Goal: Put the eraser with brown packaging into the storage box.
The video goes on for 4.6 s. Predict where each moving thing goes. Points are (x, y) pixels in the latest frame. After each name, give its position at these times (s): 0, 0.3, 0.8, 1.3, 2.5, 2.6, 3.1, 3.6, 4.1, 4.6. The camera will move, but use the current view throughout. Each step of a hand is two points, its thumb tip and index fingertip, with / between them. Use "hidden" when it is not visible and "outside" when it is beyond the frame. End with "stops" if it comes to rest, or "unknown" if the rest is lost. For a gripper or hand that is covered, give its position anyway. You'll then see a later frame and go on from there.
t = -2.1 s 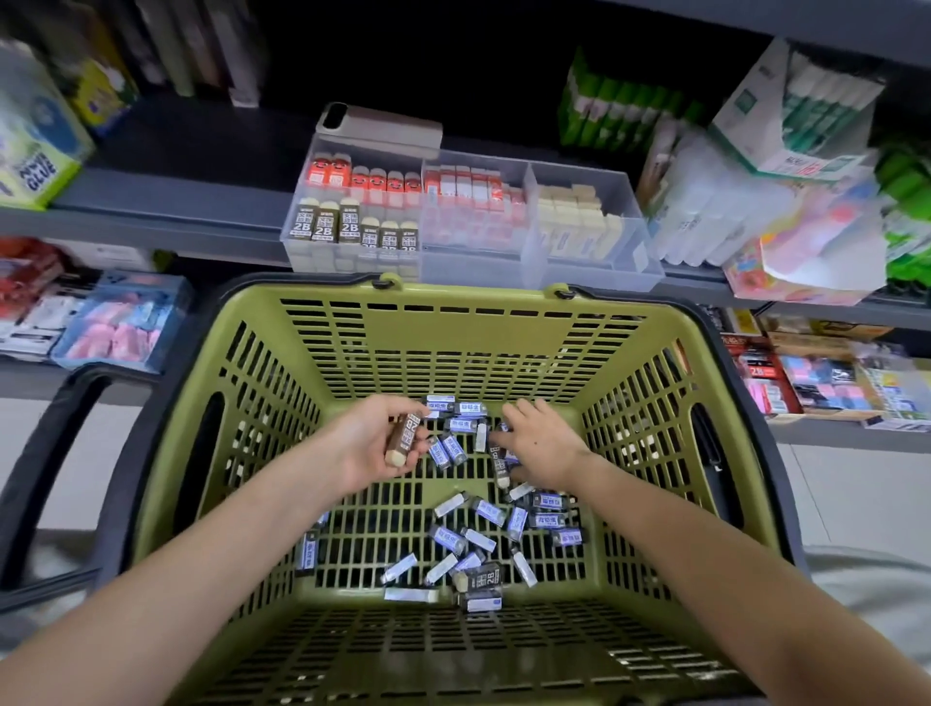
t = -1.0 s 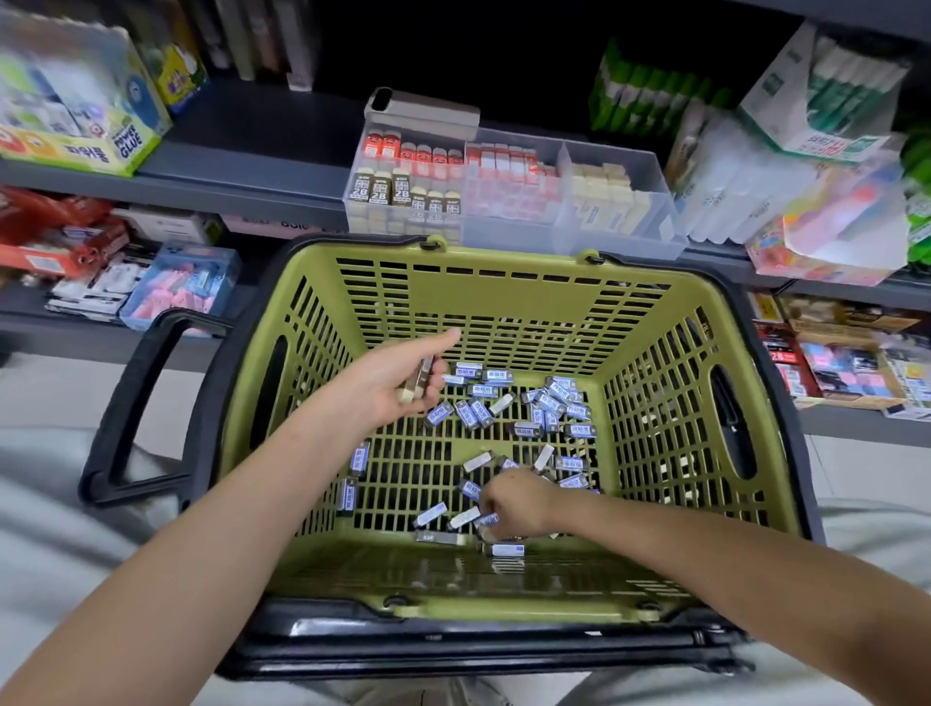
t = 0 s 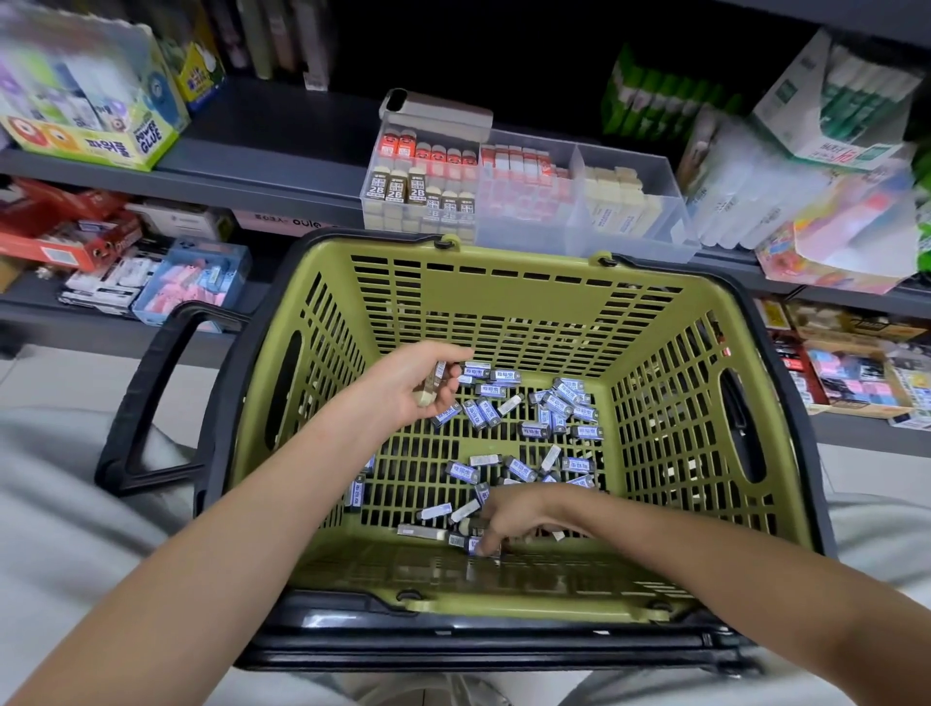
brown 2B eraser: (426, 392) (427, 402) (452, 381) (385, 325) (342, 232) (341, 222) (337, 207) (343, 221) (337, 221) (350, 221)
brown 2B eraser: (436, 377) (429, 363) (416, 337) (402, 309) (346, 212) (343, 200) (338, 185) (342, 199) (337, 199) (351, 198)
brown 2B eraser: (494, 456) (482, 414) (460, 333) (398, 286) (364, 197) (363, 187) (356, 171) (363, 184) (357, 183) (374, 181)
brown 2B eraser: (420, 533) (420, 533) (420, 533) (420, 533) (484, 157) (466, 169) (442, 181) (434, 187) (432, 193) (433, 197)
brown 2B eraser: hidden hidden hidden (385, 300) (310, 164) (308, 152) (309, 135) (315, 145) (308, 145) (324, 142)
left hand: (475, 358)/(464, 365) (482, 373)/(465, 375) (506, 335)/(493, 325) (413, 258)/(417, 275) (373, 167)/(366, 161) (368, 159)/(360, 151) (360, 137)/(358, 137) (362, 153)/(349, 147) (356, 154)/(344, 143) (369, 143)/(367, 137)
right hand: (474, 549)/(485, 539) (476, 512)/(472, 500) (496, 374)/(473, 374) (433, 495)/(431, 478) (485, 172)/(485, 183) (460, 169)/(473, 166) (447, 171)/(442, 166) (439, 185)/(441, 168) (435, 191)/(421, 174) (433, 190)/(417, 173)

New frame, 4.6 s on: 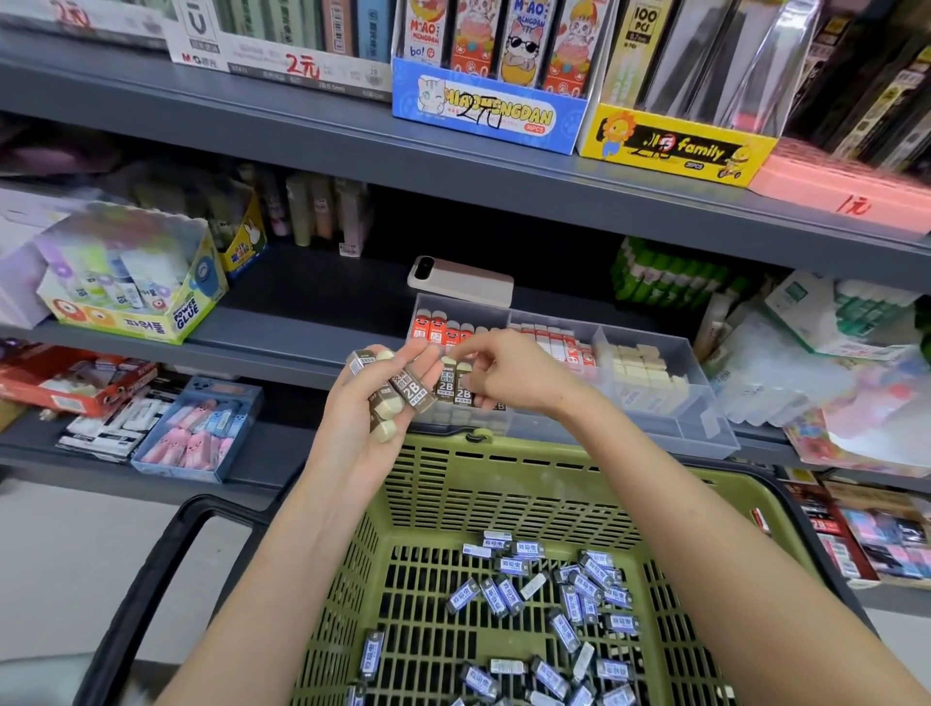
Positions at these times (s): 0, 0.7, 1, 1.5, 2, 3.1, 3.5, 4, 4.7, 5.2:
brown 2B eraser: (383, 426) (412, 444) (401, 434) (393, 415) (416, 403) (378, 364) (389, 365) (373, 368) (345, 368) (378, 339)
brown 2B eraser: (386, 403) (419, 422) (401, 407) (395, 370) (412, 375) (411, 370) (427, 370) (436, 371) (416, 359) (410, 362)
brown 2B eraser: (412, 390) (448, 414) (507, 365) (481, 388) hidden (482, 388) (482, 388) hidden hidden hidden
brown 2B eraser: (367, 360) (397, 377) (375, 369) (412, 368) (472, 367) (497, 385) (501, 394) hidden hidden hidden
left hand: (410, 357)/(405, 339) (442, 365)/(446, 356) (393, 343)/(415, 357) (413, 378)/(416, 340) (468, 401)/(453, 377) (410, 357)/(419, 346) (423, 358)/(442, 350) (388, 344)/(413, 365) (336, 349)/(361, 336) (370, 344)/(372, 324)
right hand: (464, 377)/(448, 357) (430, 396)/(419, 357) (496, 354)/(493, 335) (479, 370)/(481, 367) (441, 369)/(442, 367) (486, 375)/(501, 363) (474, 354)/(476, 345) (445, 365)/(435, 341) (418, 356)/(426, 376) (417, 326)/(410, 344)

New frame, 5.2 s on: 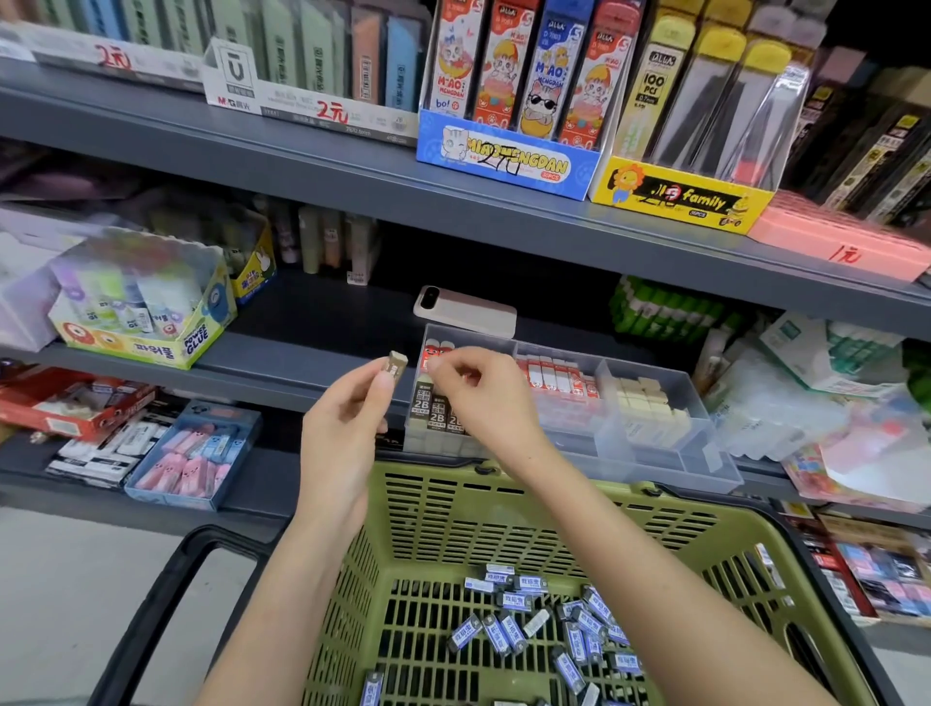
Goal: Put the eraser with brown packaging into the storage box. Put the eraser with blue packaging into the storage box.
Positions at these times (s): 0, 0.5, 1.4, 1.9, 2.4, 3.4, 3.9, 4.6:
brown 2B eraser: (393, 370) (437, 418) hidden hidden hidden hidden hidden hidden
blue-label eraser: hidden hidden hidden hidden hidden hidden (567, 628) (547, 620)
blue-label eraser: hidden hidden hidden hidden (571, 616) (521, 632) (490, 607) (498, 639)
blue-label eraser: hidden hidden hidden hidden (570, 633) (515, 661) (484, 631) (497, 664)
left hand: (385, 374)/(388, 355) (435, 394)/(416, 371) (413, 407)/(423, 389) (470, 562)/(491, 561) (495, 575)/(509, 566) (519, 586)/(555, 616) (508, 595)/(527, 584) (523, 581)/(547, 624)
right hand: (431, 358)/(423, 375) (448, 440)/(436, 413) (480, 437)/(480, 423) (593, 664)/(604, 590) (552, 644)/(560, 599) (514, 674)/(502, 607) (551, 651)/(556, 607) (531, 627)/(534, 611)

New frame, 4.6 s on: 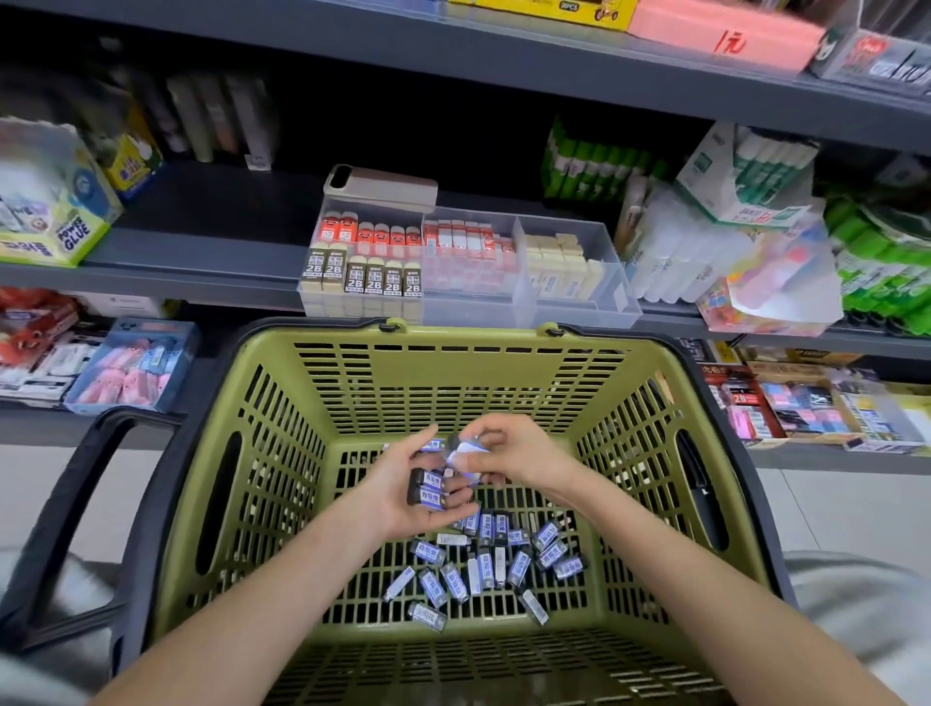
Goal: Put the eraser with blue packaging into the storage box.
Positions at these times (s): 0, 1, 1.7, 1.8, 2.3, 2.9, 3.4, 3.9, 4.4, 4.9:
blue-label eraser: hidden (496, 484) (470, 259) (460, 282) hidden hidden (463, 271) hidden hidden hidden
blue-label eraser: (467, 457) (455, 409) (336, 202) (346, 193) (357, 224) (371, 230) (360, 267) (356, 259) (395, 285) (471, 254)
blue-label eraser: (426, 479) (425, 427) (310, 243) (321, 233) (313, 237) (317, 251) (315, 257) (314, 263) (335, 282) (335, 279)
blue-label eraser: (426, 498) (407, 440) (289, 269) (302, 262) (322, 275) (335, 281) (337, 297) (328, 295) (356, 312) (343, 300)
left hand: (447, 430)/(470, 462) (446, 424)/(460, 399) (318, 217)/(331, 192) (332, 211)/(345, 183) (341, 241)/(350, 213) (349, 236)/(362, 226) (355, 249)/(381, 240) (346, 244)/(372, 232) (375, 273)/(383, 261) (330, 239)/(379, 250)
right hand: (453, 464)/(455, 452) (492, 481)/(491, 472) (473, 253)/(484, 241) (465, 274)/(469, 264) (439, 294)/(427, 298) (432, 226)/(433, 262) (464, 263)/(473, 261) (447, 301)/(448, 304) (390, 242)/(380, 256) (484, 237)/(484, 247)

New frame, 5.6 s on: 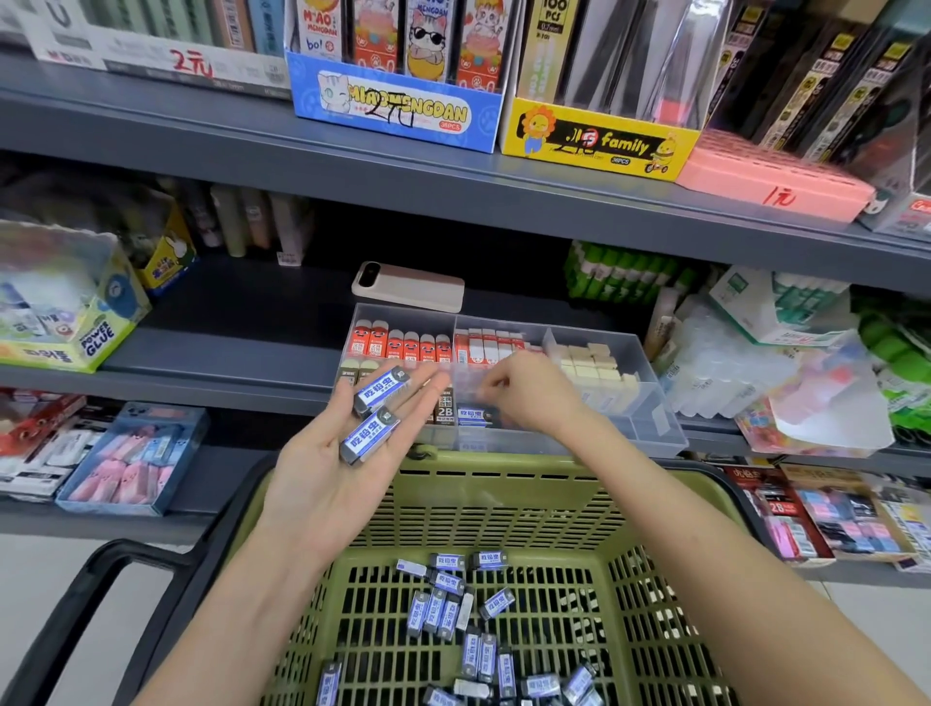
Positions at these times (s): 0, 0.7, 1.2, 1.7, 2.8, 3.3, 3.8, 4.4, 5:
blue-label eraser: (380, 389) (452, 384) (483, 397) (472, 399) stops
blue-label eraser: (368, 434) (387, 446) (382, 441) (403, 425) (533, 426) hidden hidden hidden hidden
blue-label eraser: (498, 603) (498, 603) (498, 603) (498, 603) (498, 603) (498, 603) (498, 603) (498, 601) (515, 618)
blue-label eraser: hidden hidden hidden hidden hidden hidden (423, 598) (440, 613) (465, 591)
left hand: (359, 375)/(414, 363) (375, 382)/(415, 382) (391, 404)/(422, 379) (430, 443)/(435, 374) (476, 435)/(478, 412) (476, 453)/(479, 425) (471, 454)/(477, 420) (440, 627)/(434, 580) (442, 624)/(446, 580)
right hand: (489, 384)/(501, 411) (467, 383)/(470, 383) (515, 384)/(511, 406) (498, 387)/(506, 413) (521, 410)/(538, 417) (517, 421)/(512, 430) (491, 410)/(535, 421) (495, 607)/(482, 573) (513, 624)/(508, 601)

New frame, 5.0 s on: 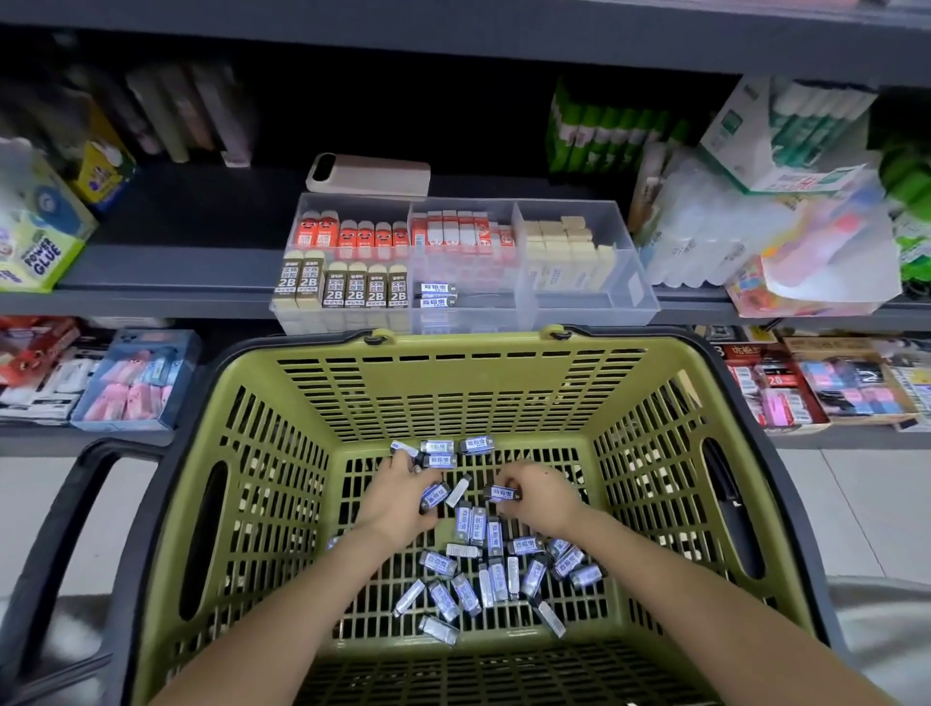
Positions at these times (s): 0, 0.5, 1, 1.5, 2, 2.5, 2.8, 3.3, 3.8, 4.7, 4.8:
blue-label eraser: (503, 493) (498, 385) (474, 289) (482, 317) stops
blue-label eraser: (433, 496) (439, 388) (385, 222) (370, 239) (383, 241) (441, 177) (472, 280) (477, 304) stops
blue-label eraser: (429, 463) (437, 420) hidden hidden hidden (381, 235) (355, 222) (348, 219) (363, 239) (461, 279) (461, 278)
blue-label eraser: hidden hidden hidden hidden hidden (384, 262) (353, 249) (351, 251) (365, 259) (350, 240) (355, 242)
left hand: (436, 502)/(439, 466) (455, 409)/(462, 378) (388, 244)/(387, 195) (378, 260)/(389, 222) (387, 254)/(410, 227) (375, 230)/(414, 233) (346, 220)/(377, 219) (340, 225)/(373, 218) (356, 231)/(392, 220) (351, 246)/(351, 202) (354, 245)/(348, 201)
right hand: (500, 498)/(497, 480) (495, 412)/(490, 388) (471, 289)/(466, 276) (476, 299)/(468, 311) (407, 209)/(385, 195) (447, 169)/(444, 179) (474, 289)/(476, 269) (479, 281)/(485, 292) (370, 262)/(358, 227) (466, 272)/(496, 275) (477, 266)/(498, 272)

